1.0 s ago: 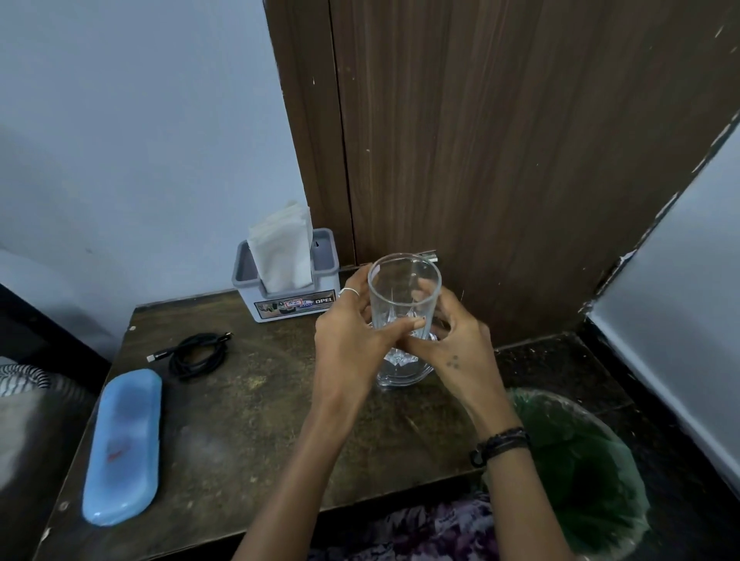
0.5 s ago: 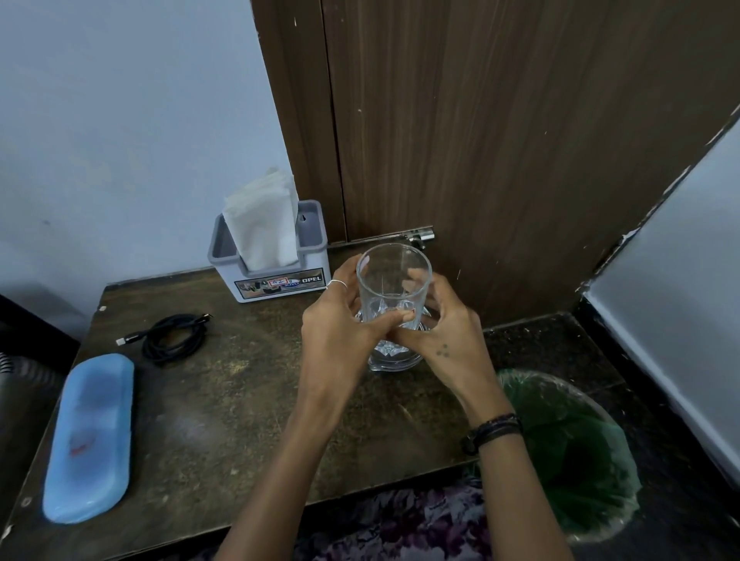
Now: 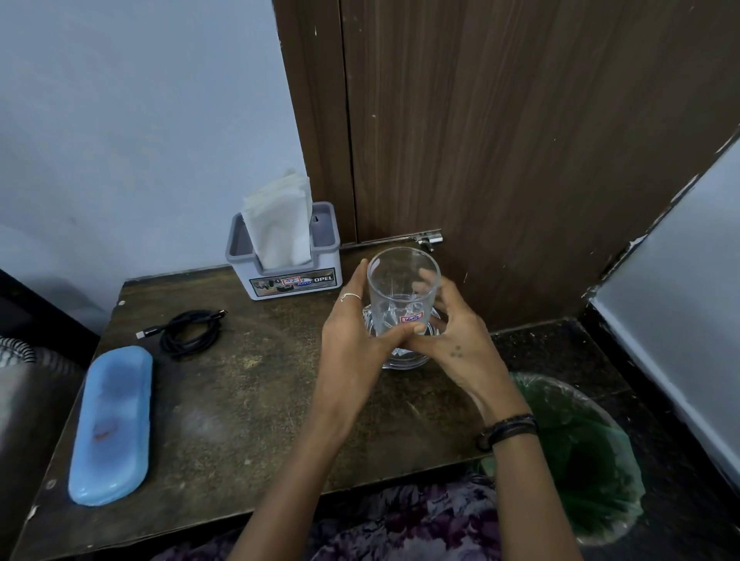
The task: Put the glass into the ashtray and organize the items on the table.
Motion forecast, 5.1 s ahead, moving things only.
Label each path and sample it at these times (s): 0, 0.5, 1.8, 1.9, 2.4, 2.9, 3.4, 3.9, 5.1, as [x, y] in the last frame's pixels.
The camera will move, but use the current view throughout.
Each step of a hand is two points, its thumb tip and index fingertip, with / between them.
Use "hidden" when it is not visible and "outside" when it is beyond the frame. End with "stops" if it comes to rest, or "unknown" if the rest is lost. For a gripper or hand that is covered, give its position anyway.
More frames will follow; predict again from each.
clear drinking glass: [402, 298] [403, 299] [381, 232] stops
glass ashtray: [402, 345] [401, 338] [383, 270] stops
coiled black cable: [191, 331] [191, 331] [191, 331] [191, 331] [191, 331] [191, 331] [187, 329] [210, 286] [189, 295]
blue plastic case: [112, 423] [112, 423] [112, 423] [112, 423] [112, 423] [112, 423] [112, 423] [112, 423] [121, 333]
left hand: [424, 329]/[376, 259] [392, 365]/[365, 321] [349, 304]/[343, 288] [323, 310]/[304, 299] [289, 281]/[242, 256] [266, 302]/[224, 264] [162, 350]/[171, 344] [189, 302]/[204, 298] [121, 385]/[110, 342]
right hand: [386, 334]/[413, 270] [415, 372]/[428, 309] [401, 265]/[416, 249] [395, 256]/[397, 266] [308, 267]/[323, 251] [305, 278]/[321, 262] [189, 343]/[189, 328] [220, 295]/[210, 285] [120, 382]/[151, 344]

